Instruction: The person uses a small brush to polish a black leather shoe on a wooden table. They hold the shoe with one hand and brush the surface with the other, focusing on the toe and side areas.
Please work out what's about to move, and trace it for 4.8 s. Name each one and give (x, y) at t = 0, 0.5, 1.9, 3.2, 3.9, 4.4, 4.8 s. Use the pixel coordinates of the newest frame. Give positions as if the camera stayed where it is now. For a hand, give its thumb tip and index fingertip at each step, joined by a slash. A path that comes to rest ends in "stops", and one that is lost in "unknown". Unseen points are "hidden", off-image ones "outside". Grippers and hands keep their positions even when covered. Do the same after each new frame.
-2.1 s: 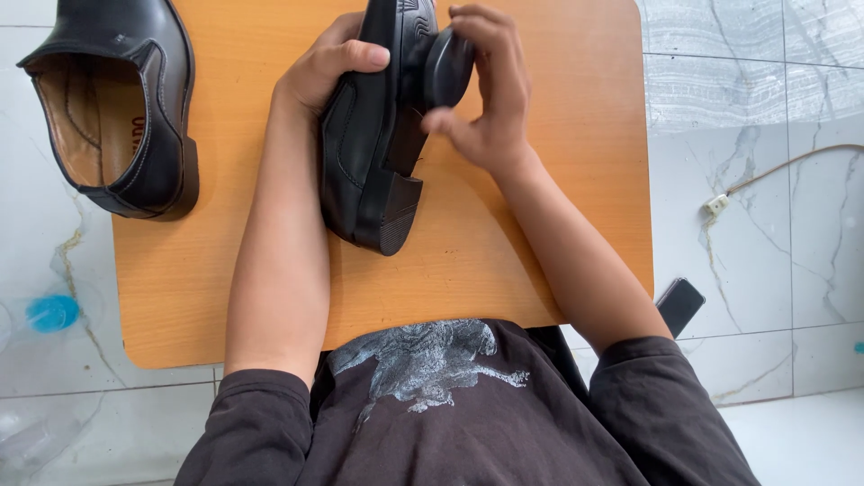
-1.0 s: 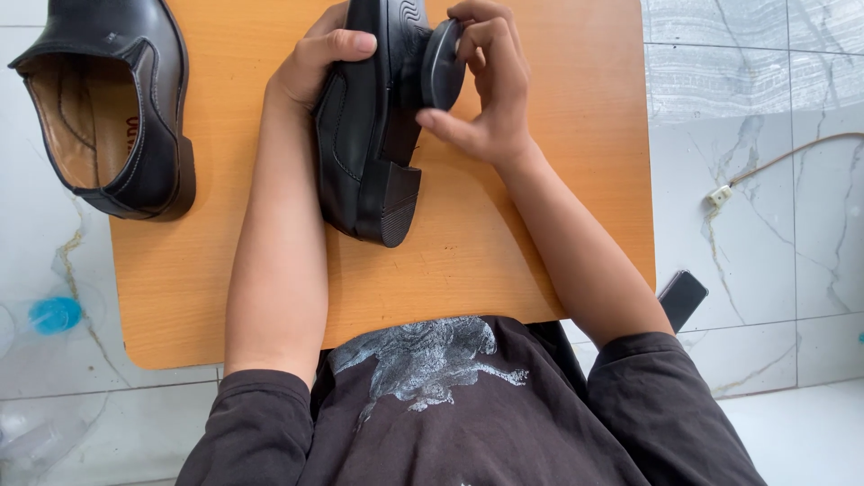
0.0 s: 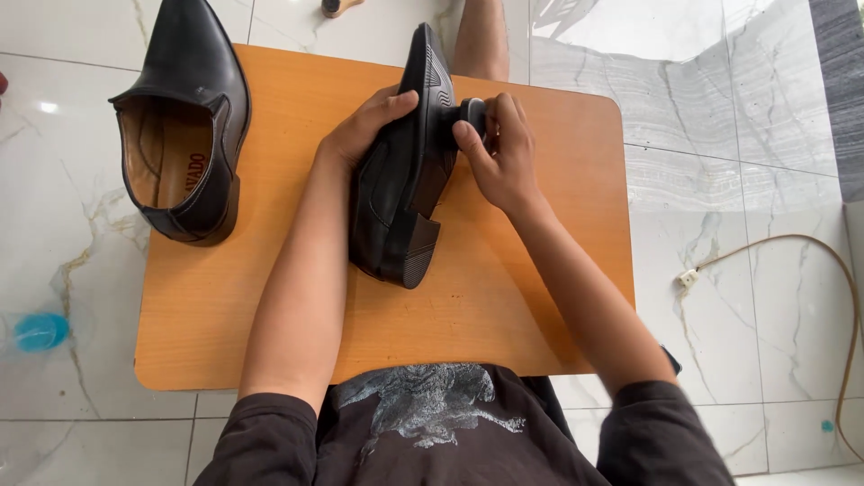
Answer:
black leather shoe: (404, 165) (405, 170) (414, 193) (421, 206) (414, 205) stops
small black shoe brush: (467, 121) (460, 148) (475, 107) (482, 100) (470, 118) (473, 94) (469, 98)
left hand: (411, 95)/(436, 98) (407, 109)/(426, 100) (421, 152)/(444, 75) (430, 165)/(460, 100) (426, 160)/(454, 96) (425, 157)/(449, 100) (416, 146)/(456, 97)
right hand: (458, 122)/(489, 128) (445, 173)/(479, 119) (464, 124)/(487, 75) (488, 117)/(494, 80) (472, 136)/(484, 88) (473, 117)/(483, 87) (470, 115)/(478, 88)

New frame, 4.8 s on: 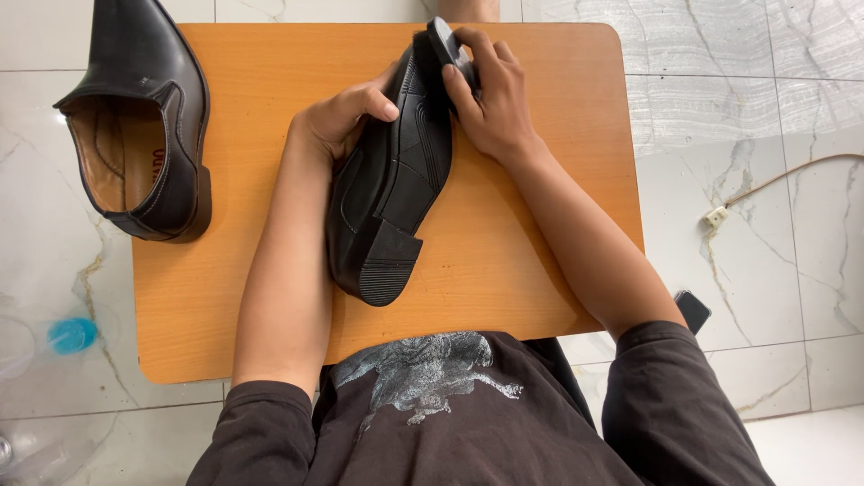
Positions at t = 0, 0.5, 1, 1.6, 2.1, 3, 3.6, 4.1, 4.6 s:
small black shoe brush: (444, 53) (440, 89) (447, 50) (450, 74) (451, 56) (447, 46) (440, 63) (444, 73) (443, 49)
right hand: (447, 72)/(455, 39) (439, 107)/(449, 50) (450, 69)/(456, 36) (445, 107)/(451, 53) (451, 71)/(461, 37) (448, 74)/(455, 38) (441, 105)/(449, 46) (443, 85)/(456, 40) (441, 84)/(456, 43)

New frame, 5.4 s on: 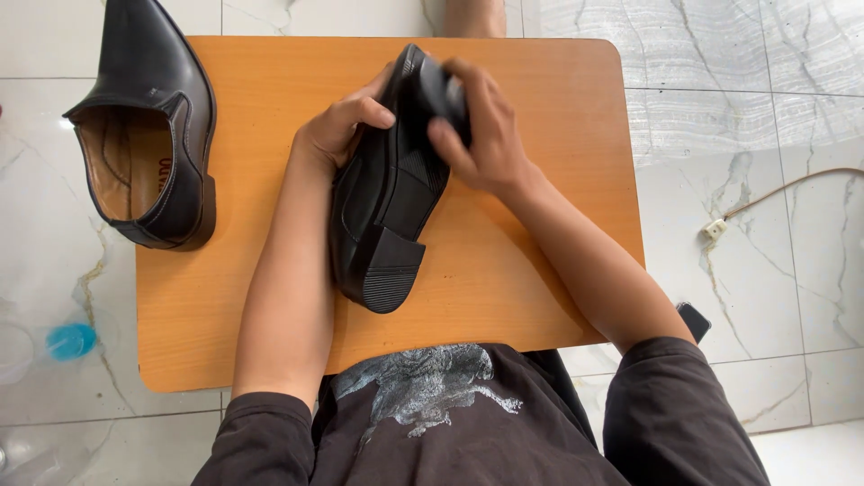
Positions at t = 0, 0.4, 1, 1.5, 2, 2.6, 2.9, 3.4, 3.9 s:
black leather shoe: (390, 181) (389, 155) (383, 141) (375, 154) (381, 164) (386, 177) stops
small black shoe brush: (441, 97) (439, 106) (432, 77) (413, 153) (437, 75) (443, 88) (448, 58) (448, 67) (443, 74)
left hand: (385, 119)/(426, 61) (380, 84)/(408, 47) (374, 71)/(394, 53) (376, 97)/(410, 56) (384, 105)/(412, 81) (390, 122)/(420, 95) (399, 126)/(428, 109) (396, 127)/(423, 104) (395, 125)/(423, 100)
right hand: (436, 106)/(451, 59) (438, 117)/(452, 65) (437, 95)/(450, 59) (411, 178)/(419, 110) (435, 101)/(450, 58) (448, 105)/(449, 63) (453, 72)/(456, 39) (446, 74)/(457, 49) (439, 100)/(451, 54)

